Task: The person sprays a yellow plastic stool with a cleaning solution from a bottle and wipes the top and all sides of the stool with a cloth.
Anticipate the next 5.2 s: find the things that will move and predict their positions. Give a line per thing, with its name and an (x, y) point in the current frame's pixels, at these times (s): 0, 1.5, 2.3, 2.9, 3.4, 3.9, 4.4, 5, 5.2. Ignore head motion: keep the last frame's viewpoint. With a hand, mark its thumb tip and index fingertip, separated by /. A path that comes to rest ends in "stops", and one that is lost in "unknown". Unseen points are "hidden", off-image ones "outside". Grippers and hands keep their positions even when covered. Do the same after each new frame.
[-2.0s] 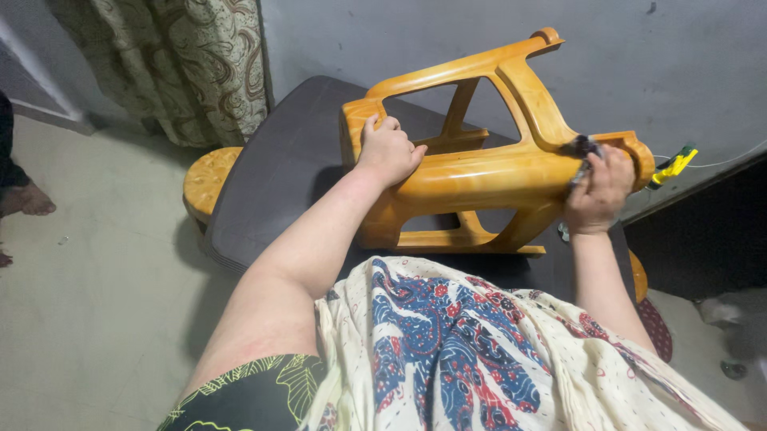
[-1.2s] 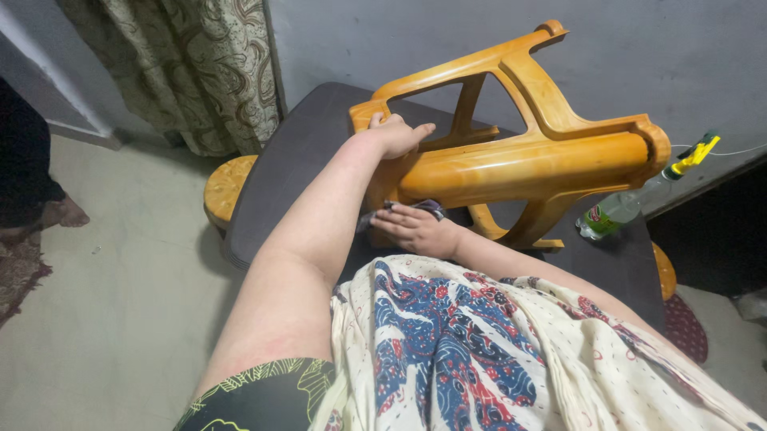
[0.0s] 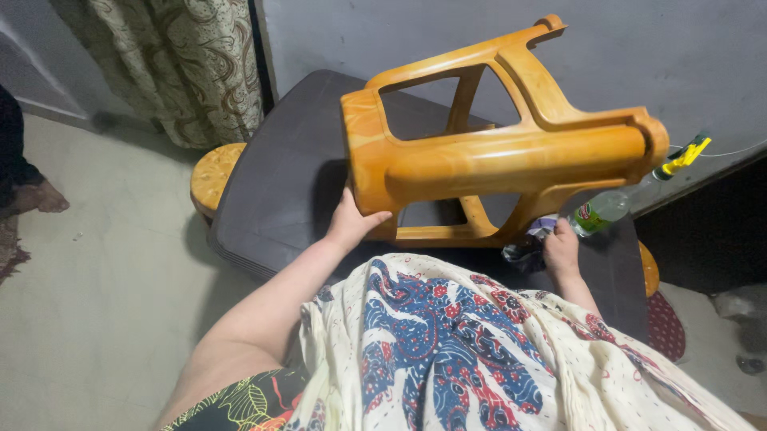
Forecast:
yellow plastic stool: (485, 144) (496, 151) (498, 149) (498, 150) (499, 148) (500, 154) (495, 145) stops
purple checked cloth: (533, 239) (583, 143) (438, 166) (515, 156) (473, 215) (619, 149) (519, 64) (375, 90) (380, 84)
left hand: (388, 214)/(355, 179) (385, 103)/(375, 96) (387, 103)/(376, 96) (390, 104)/(377, 97) (389, 106)/(379, 102) (394, 116)/(377, 99) (396, 121)/(377, 95) stops
right hand: (544, 228)/(539, 221) (591, 151)/(595, 147) (448, 189)/(443, 172) (519, 172)/(523, 162) (465, 229)/(462, 228) (614, 174)/(618, 162) (536, 78)/(523, 67) (384, 93)/(371, 84) (403, 86)/(387, 76)

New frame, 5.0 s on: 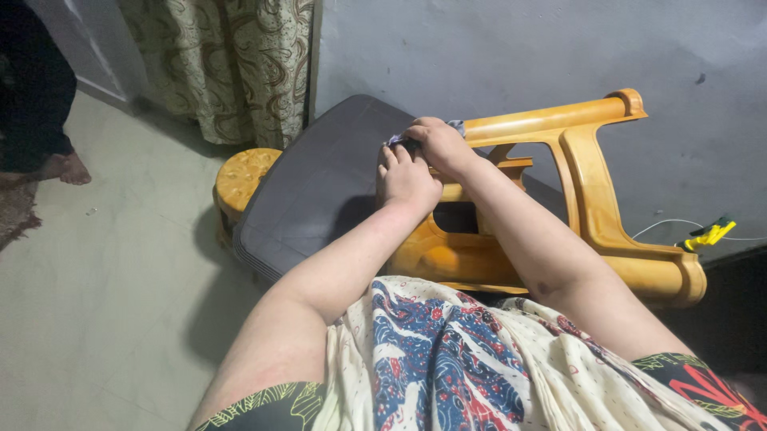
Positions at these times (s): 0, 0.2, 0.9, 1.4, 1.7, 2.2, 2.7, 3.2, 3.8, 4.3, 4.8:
purple checked cloth: (413, 138) (419, 132) (597, 95) (452, 123) (446, 136) (489, 122) (432, 150) (434, 232) (599, 226) (525, 225) (658, 218)
left hand: (432, 177)/(413, 145) (429, 172)/(415, 144) (426, 173)/(415, 144) (429, 172)/(416, 144) (428, 172)/(415, 146) (432, 143)/(411, 128) (408, 117)/(389, 111) (435, 166)/(416, 144) (421, 165)/(416, 146) stops
right hand: (421, 141)/(410, 131) (441, 138)/(427, 127) (608, 110)/(606, 101) (450, 140)/(457, 130) (466, 144)/(462, 139) (502, 130)/(496, 123) (440, 172)/(424, 165) (437, 262)/(424, 249) (609, 233)/(603, 230) (527, 245)/(517, 231) (675, 238)/(668, 226)

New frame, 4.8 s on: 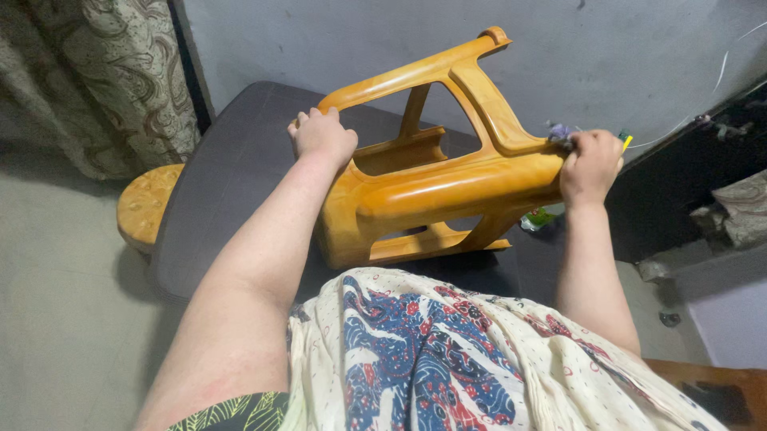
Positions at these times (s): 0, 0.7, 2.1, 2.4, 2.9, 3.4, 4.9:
purple checked cloth: (563, 136) (479, 126) (401, 224) (406, 221) (544, 190) (494, 239) (506, 105)
left hand: (342, 133)/(328, 110) (341, 130)/(332, 114) (338, 124)/(330, 114) (338, 122)/(327, 111) (336, 123)/(325, 112) (290, 119)/(261, 101) (347, 114)/(323, 98)
right hand: (580, 151)/(572, 142) (489, 137)/(477, 127) (412, 224)/(412, 218) (419, 220)/(418, 216) (555, 191)/(561, 180) (489, 240)/(496, 230) (494, 124)/(517, 101)

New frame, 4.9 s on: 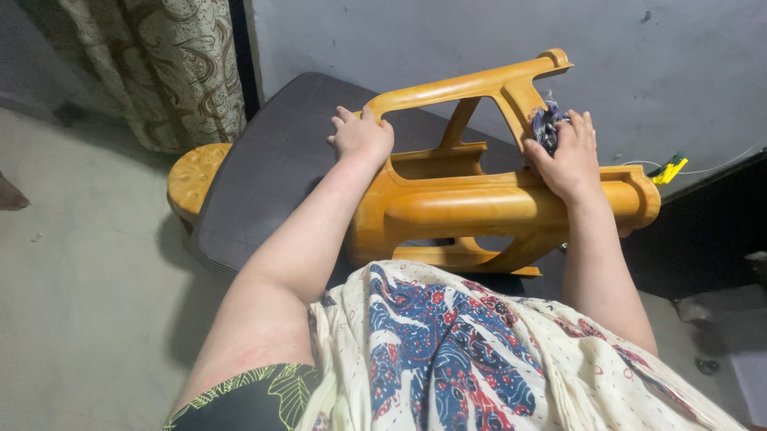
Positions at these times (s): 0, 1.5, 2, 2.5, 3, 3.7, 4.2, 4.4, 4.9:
purple checked cloth: (546, 127) (501, 191) (397, 200) (606, 197) (513, 151) (373, 110) (484, 77) (397, 96) (385, 185)
left hand: (384, 121)/(362, 104) (382, 135)/(367, 113) (389, 136)/(372, 116) (393, 137)/(375, 114) (389, 132)/(370, 111) (402, 118)/(355, 101) (385, 104)/(349, 96) (375, 98)/(343, 88) (381, 105)/(351, 95)
right hand: (532, 145)/(558, 125) (519, 210)/(511, 192) (420, 220)/(408, 203) (621, 203)/(619, 198) (531, 160)/(521, 153) (382, 111)/(376, 101) (484, 99)/(497, 82) (408, 93)/(403, 89) (409, 201)/(390, 190)

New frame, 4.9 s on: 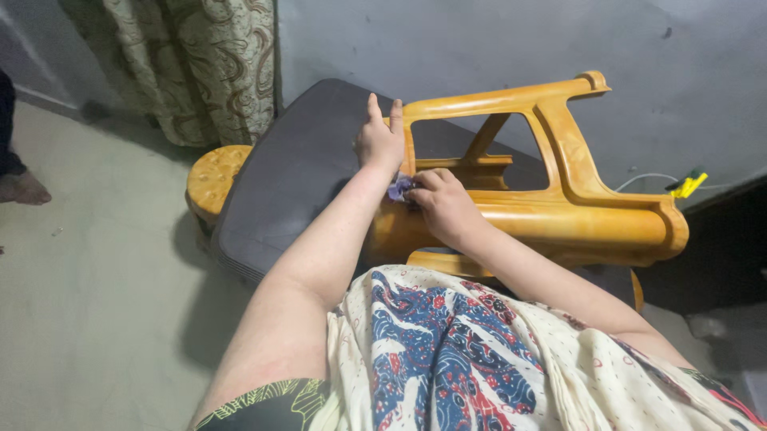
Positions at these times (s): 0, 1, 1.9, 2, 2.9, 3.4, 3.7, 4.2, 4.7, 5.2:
yellow plastic stool: (515, 192) (515, 196) (511, 195) (508, 196) (509, 194) (498, 135) (488, 140) (486, 157) (494, 147) (494, 150)
purple checked cloth: (403, 188) (613, 219) (552, 216) (532, 215) (510, 207) (546, 202) (534, 219) (502, 268) (635, 83) (550, 82)
left hand: (402, 110)/(372, 99) (410, 147)/(394, 127) (410, 143)/(359, 134) (395, 144)/(368, 154) (360, 212)/(396, 220) (351, 112)/(352, 114) (380, 59)/(356, 35) (479, 91)/(427, 51) (461, 35)/(442, 19) (459, 35)/(444, 25)
right hand: (426, 205)/(408, 194) (607, 242)/(611, 226) (548, 241)/(559, 219) (520, 243)/(536, 206) (484, 248)/(510, 194) (497, 222)/(547, 182) (491, 228)/(535, 201) (491, 256)/(517, 234) (666, 45)/(691, 64) (543, 116)/(541, 111)

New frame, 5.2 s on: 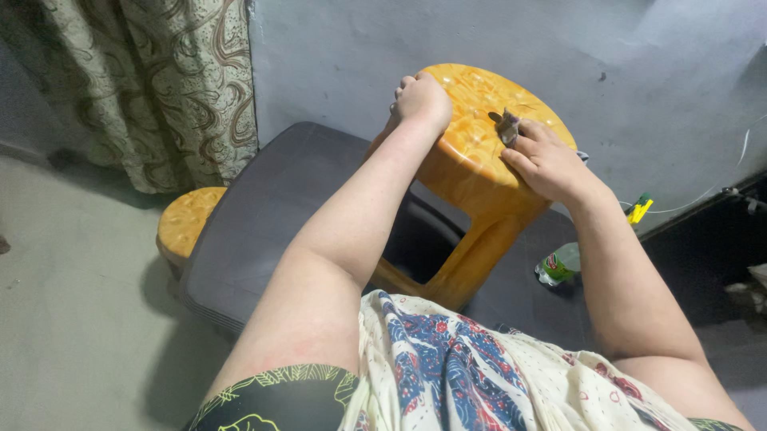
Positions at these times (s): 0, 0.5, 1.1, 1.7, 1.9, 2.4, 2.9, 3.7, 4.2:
purple checked cloth: (512, 128) (514, 122) (486, 133) (450, 67) (506, 77) (471, 72) (476, 77) (457, 98) (494, 173)
left hand: (432, 89)/(418, 80) (432, 86)/(416, 76) (436, 75)/(423, 70) (437, 87)/(419, 79) (438, 81)/(418, 79) (437, 88)/(422, 81) (435, 89)/(421, 85) (449, 61)/(431, 84) (441, 102)/(427, 85)
right hand: (508, 156)/(506, 151) (519, 140)/(518, 132) (505, 159)/(484, 142) (459, 90)/(446, 87) (495, 89)/(498, 85) (465, 91)/(461, 83) (482, 92)/(477, 81) (458, 123)/(453, 100) (491, 205)/(495, 182)

